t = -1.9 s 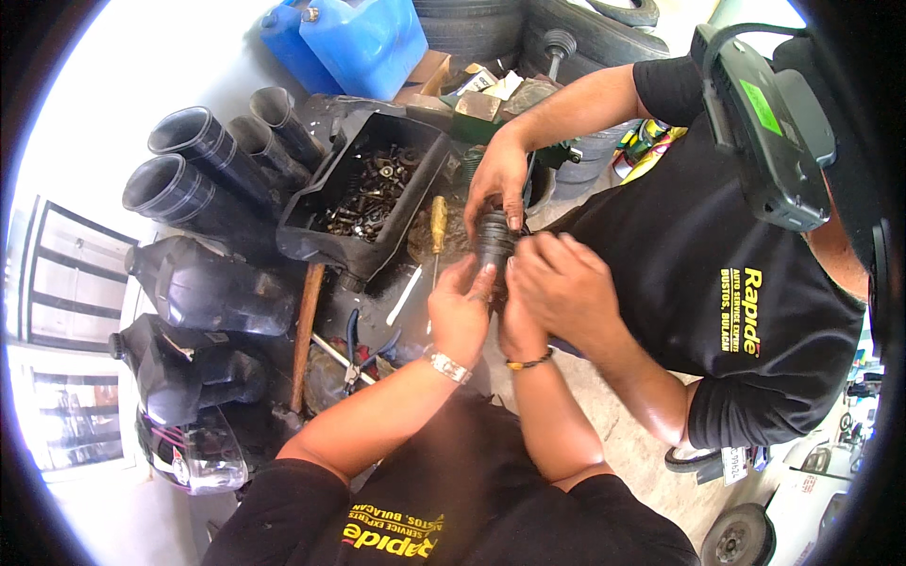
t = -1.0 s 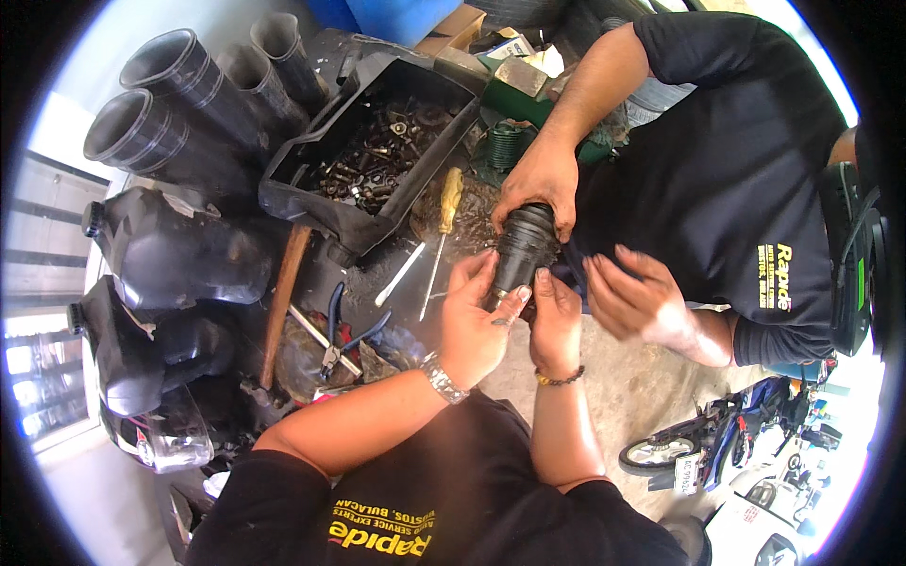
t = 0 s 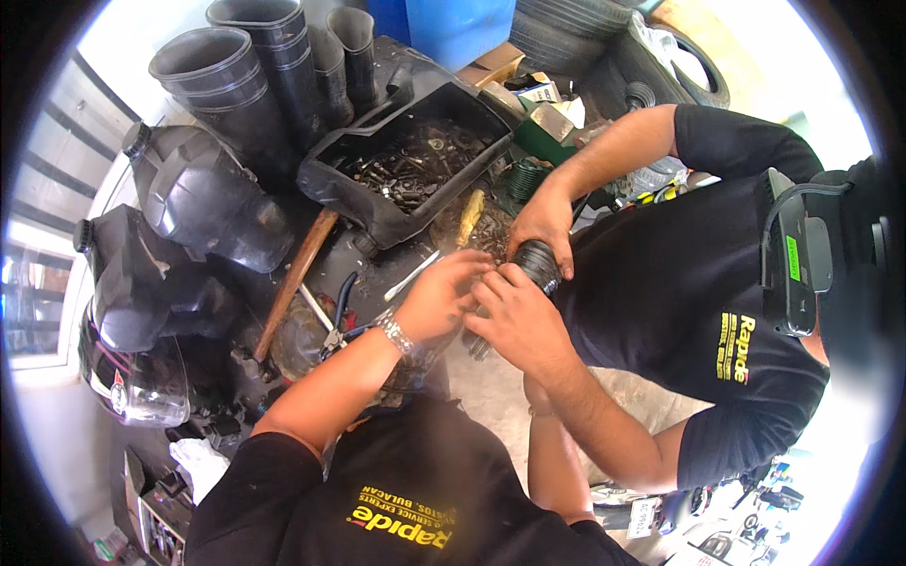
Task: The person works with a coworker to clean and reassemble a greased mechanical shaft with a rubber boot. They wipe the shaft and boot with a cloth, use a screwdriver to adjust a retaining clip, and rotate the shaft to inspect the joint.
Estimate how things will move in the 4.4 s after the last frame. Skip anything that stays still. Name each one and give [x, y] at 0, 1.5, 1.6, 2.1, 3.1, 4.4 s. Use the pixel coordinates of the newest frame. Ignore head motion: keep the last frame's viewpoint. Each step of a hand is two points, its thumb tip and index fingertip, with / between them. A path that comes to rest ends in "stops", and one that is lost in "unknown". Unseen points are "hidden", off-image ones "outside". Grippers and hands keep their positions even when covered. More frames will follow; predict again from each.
greasy gray-brown rag: hidden [252, 511] [265, 512] [199, 532] [222, 440] [231, 420]
left hand: [488, 299]/[491, 269] [262, 518]/[259, 513] [256, 511]/[244, 507] [224, 550]/[209, 539] [235, 462]/[214, 443] [494, 269]/[487, 255]
right hand: [515, 335]/[514, 307] [483, 417]/[483, 402] [449, 417]/[446, 402] [342, 511]/[331, 495] [405, 497]/[402, 463] [523, 373]/[527, 357]

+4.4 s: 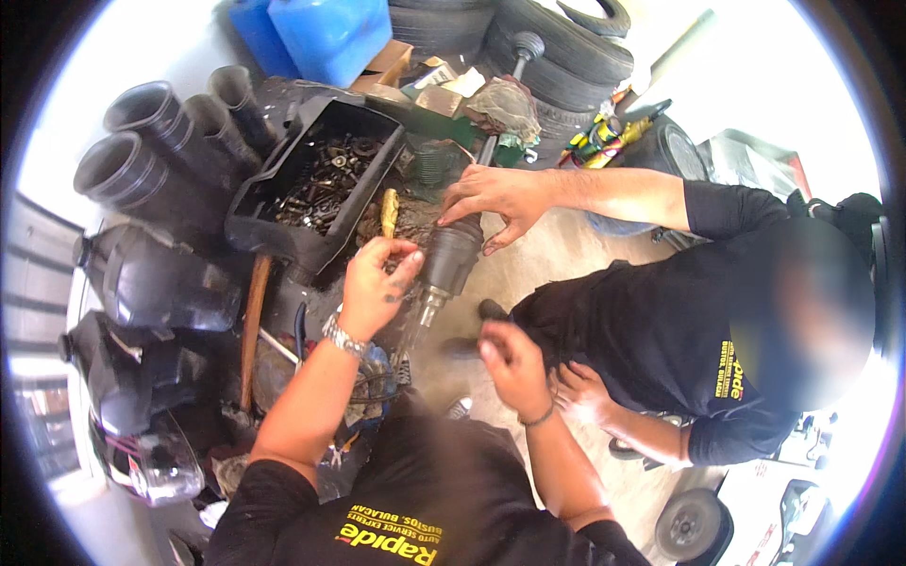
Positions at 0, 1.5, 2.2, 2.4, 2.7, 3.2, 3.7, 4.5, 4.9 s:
axle shaft joint with black rubber boot: [453, 255] [457, 239] [457, 273] [466, 259] [456, 278] [445, 281] [443, 285] [437, 289] [436, 284]
left hand: [418, 259]/[409, 248] [430, 232]/[433, 228] [438, 305]/[459, 285] [453, 278]/[470, 250] [396, 282]/[398, 247] [437, 324]/[422, 295] [448, 316]/[418, 289] [439, 312]/[417, 289] [439, 312]/[417, 295]
right hand: [485, 348]/[486, 331] [488, 245]/[462, 249] [471, 275]/[450, 288] [480, 304]/[476, 296] [464, 334]/[468, 327] [447, 346]/[442, 317] [454, 335]/[443, 318] [447, 344]/[446, 321] [450, 334]/[448, 307]

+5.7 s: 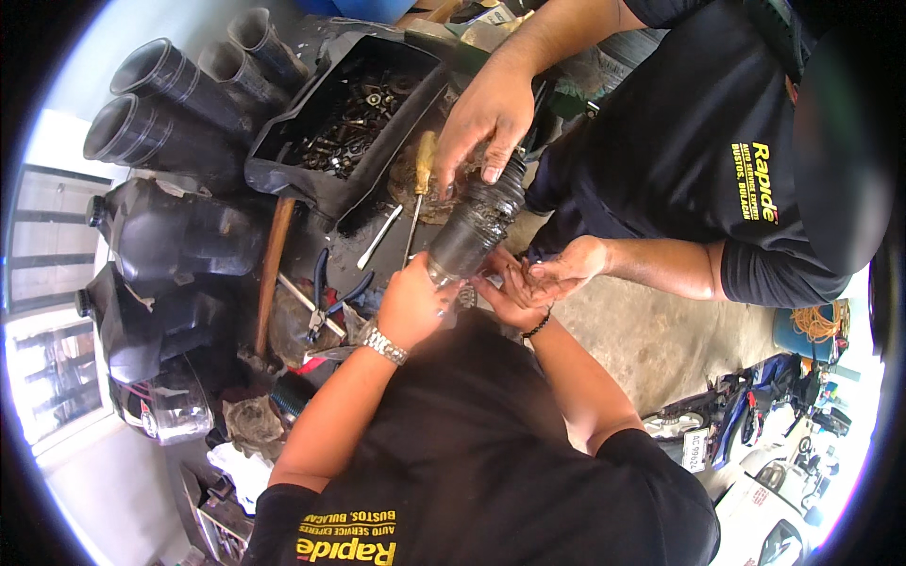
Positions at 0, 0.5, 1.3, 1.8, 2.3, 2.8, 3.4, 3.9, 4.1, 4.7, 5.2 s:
axle shaft joint with black rubber boot: [474, 226] [477, 224] [484, 215] [485, 215] [487, 222] [500, 236] [507, 239] [508, 242] [507, 241] [510, 254] [503, 263]
left hand: [455, 283]/[439, 263] [454, 260]/[443, 233] [500, 252]/[453, 225] [497, 240]/[445, 223] [450, 240]/[491, 236] [467, 244]/[502, 254] [472, 246]/[502, 250] [469, 247]/[506, 249] [471, 245]/[504, 250] [460, 233]/[500, 246] [453, 228]/[495, 252]
right hand: [472, 282]/[476, 256] [486, 247]/[476, 234] [492, 239]/[448, 226] [503, 214]/[455, 201] [534, 225]/[481, 218] [487, 268]/[509, 243] [462, 259]/[502, 239] [466, 261]/[503, 242] [466, 257]/[501, 242] [524, 300]/[505, 290] [507, 293]/[512, 276]

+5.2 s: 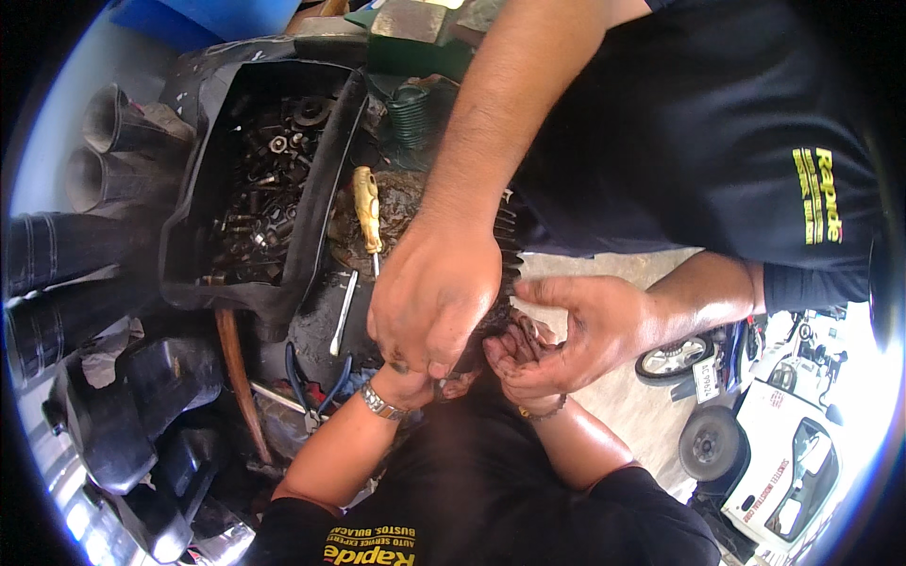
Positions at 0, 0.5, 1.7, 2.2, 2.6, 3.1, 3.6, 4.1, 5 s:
axle shaft joint with black rubber boot: [495, 304] [486, 308] [453, 285] [445, 278] [437, 282] [418, 284] [423, 279] [427, 272] [489, 293]
left hand: [429, 293]/[483, 295] [437, 301]/[504, 314] [409, 298]/[481, 318] [446, 329]/[410, 293] [470, 330]/[403, 289] [451, 330]/[393, 291] [467, 326]/[382, 292] [468, 313]/[389, 296] [435, 324]/[450, 284]
right hand: [507, 332]/[505, 307] [472, 337]/[479, 298] [463, 333]/[468, 308] [475, 330]/[457, 308] [451, 334]/[460, 307] [429, 279]/[442, 260] [453, 253]/[469, 237] [484, 234]/[494, 217] [493, 350]/[489, 294]

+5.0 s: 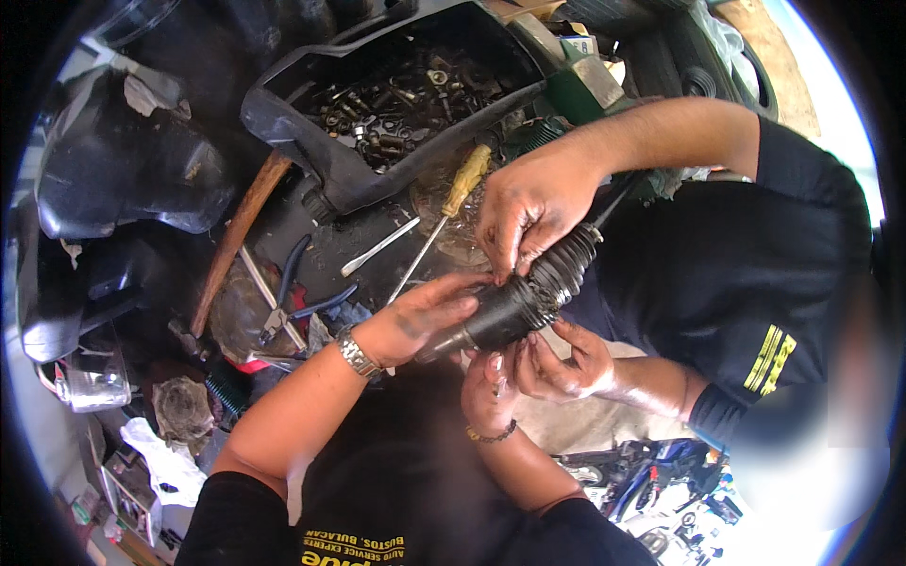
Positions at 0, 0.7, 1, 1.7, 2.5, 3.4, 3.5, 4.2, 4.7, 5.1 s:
axle shaft joint with black rubber boot: [518, 307] [533, 308] [550, 313] [544, 314] [541, 365] [528, 289] [527, 282] [534, 280] [523, 293] [526, 296]
left hand: [470, 301]/[489, 281] [483, 328]/[498, 301] [504, 315]/[501, 274] [502, 322]/[511, 274] [521, 331]/[516, 290] [480, 325]/[474, 283] [499, 315]/[493, 258] [498, 304]/[509, 239] [483, 283]/[502, 238] [488, 282]/[492, 239]
right hand: [494, 354]/[506, 311] [534, 335]/[538, 315] [538, 342]/[525, 341] [538, 359]/[534, 350] [602, 385]/[524, 366] [534, 336]/[503, 303] [506, 325]/[493, 304] [470, 291]/[513, 272] [468, 281]/[503, 268] [473, 275]/[507, 263]

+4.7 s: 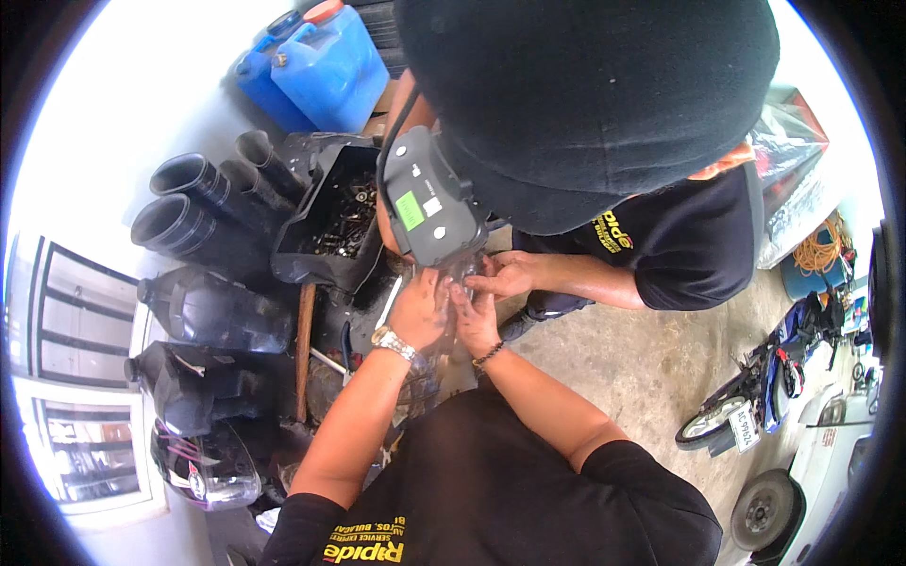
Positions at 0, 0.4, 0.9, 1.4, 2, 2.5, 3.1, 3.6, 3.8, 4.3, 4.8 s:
grease-stained clear plastic bag: [330, 392] [330, 392] [330, 392] [330, 392] [330, 392] [330, 392] [330, 392] [334, 390] [323, 397] [302, 438] [302, 410]
left hand: [447, 283]/[442, 252] [447, 280]/[437, 257] [433, 259]/[426, 249] [412, 263]/[412, 257] [403, 457]/[379, 441] [396, 387]/[381, 375] [322, 376]/[319, 360] [321, 373]/[321, 365] [306, 378]/[303, 367] [291, 406]/[283, 399] [301, 392]/[291, 377]
right hand: [452, 293]/[466, 271] [450, 287]/[466, 266] [439, 297]/[457, 273] [448, 286]/[456, 278] [451, 430]/[443, 390] [532, 441]/[525, 414] [637, 443]/[639, 422] [569, 472]/[567, 454] [538, 488]/[539, 451] [565, 479]/[506, 443] [541, 463]/[492, 431]

